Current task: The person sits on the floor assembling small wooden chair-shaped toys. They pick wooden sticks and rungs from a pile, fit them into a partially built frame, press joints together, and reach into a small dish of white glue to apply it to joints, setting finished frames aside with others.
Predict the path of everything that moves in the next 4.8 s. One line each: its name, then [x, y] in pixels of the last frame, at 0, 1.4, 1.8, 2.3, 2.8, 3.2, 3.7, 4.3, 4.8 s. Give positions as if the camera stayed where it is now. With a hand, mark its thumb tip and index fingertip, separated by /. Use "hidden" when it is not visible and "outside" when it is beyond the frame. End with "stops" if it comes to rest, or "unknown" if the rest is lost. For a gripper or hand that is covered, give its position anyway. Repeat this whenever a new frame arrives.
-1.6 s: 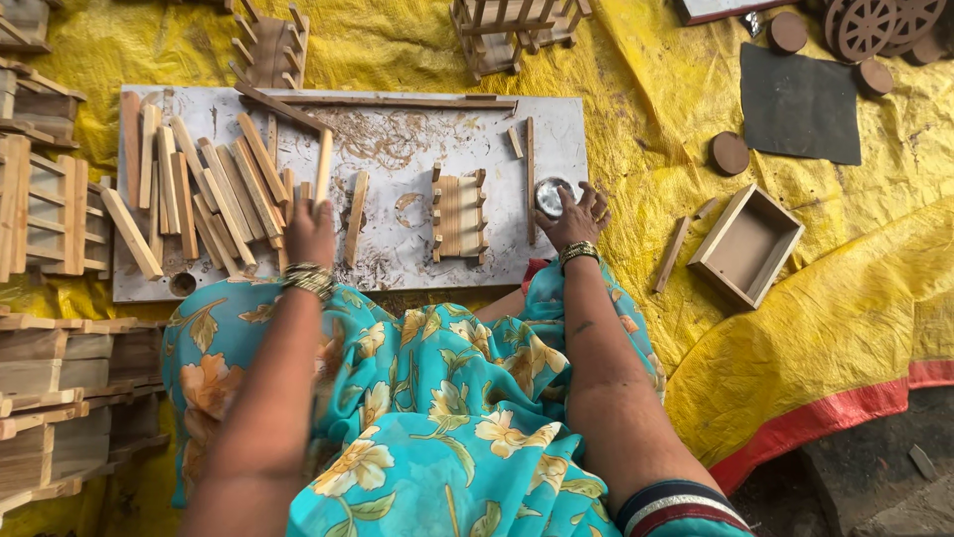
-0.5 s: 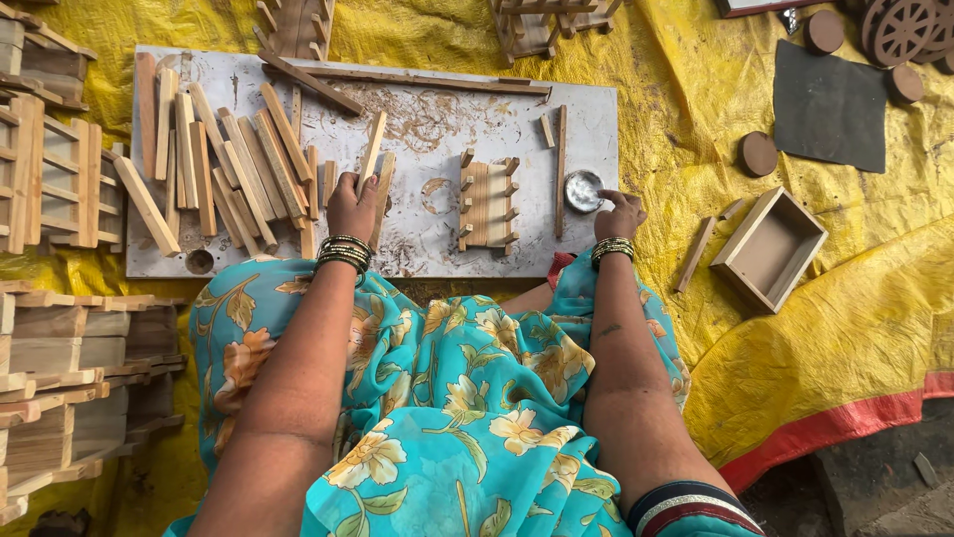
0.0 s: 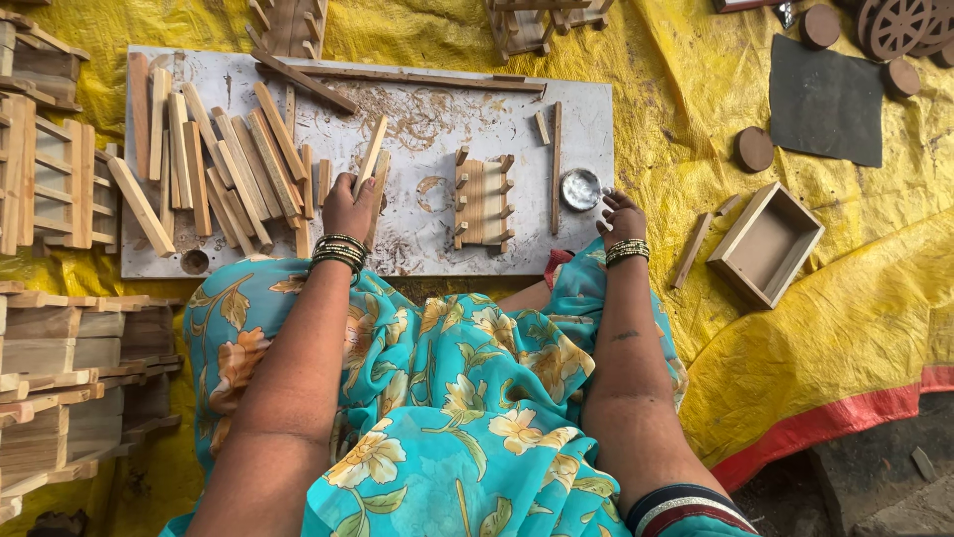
light wooden stick: [371, 154] [388, 164] [390, 163] [390, 162] [391, 162] [380, 154] stops
left hand: [376, 171]/[364, 181] [390, 188]/[381, 194] [390, 187]/[382, 194] [390, 186]/[381, 194] [389, 186]/[382, 194] [377, 177]/[373, 187] stops
right hand: [604, 211]/[607, 176] [504, 182]/[467, 147] [503, 180]/[462, 159] [505, 187]/[463, 150] [506, 183]/[468, 158] [615, 189]/[592, 159] [552, 196]/[578, 174] [593, 187]/[587, 162] [544, 201]/[504, 169]

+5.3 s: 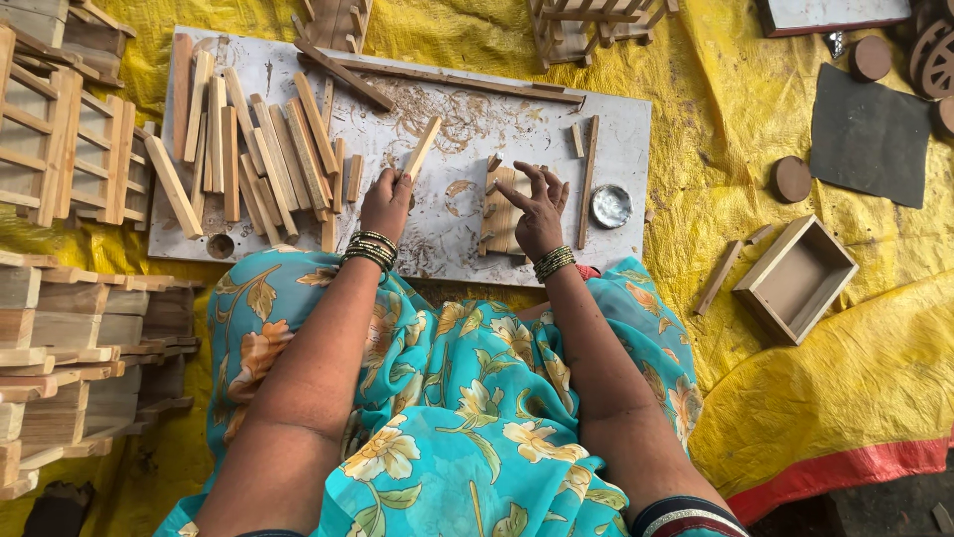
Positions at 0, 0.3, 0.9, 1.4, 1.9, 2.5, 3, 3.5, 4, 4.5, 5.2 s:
right hand: [534, 220]/[491, 185] [529, 218]/[492, 182] [532, 208]/[500, 184] [530, 208]/[491, 184] [533, 211]/[497, 184] [630, 180]/[611, 154] [581, 218]/[601, 193] [595, 216]/[597, 203] [648, 217]/[635, 181] [613, 214]/[598, 180] [530, 222]/[496, 207]

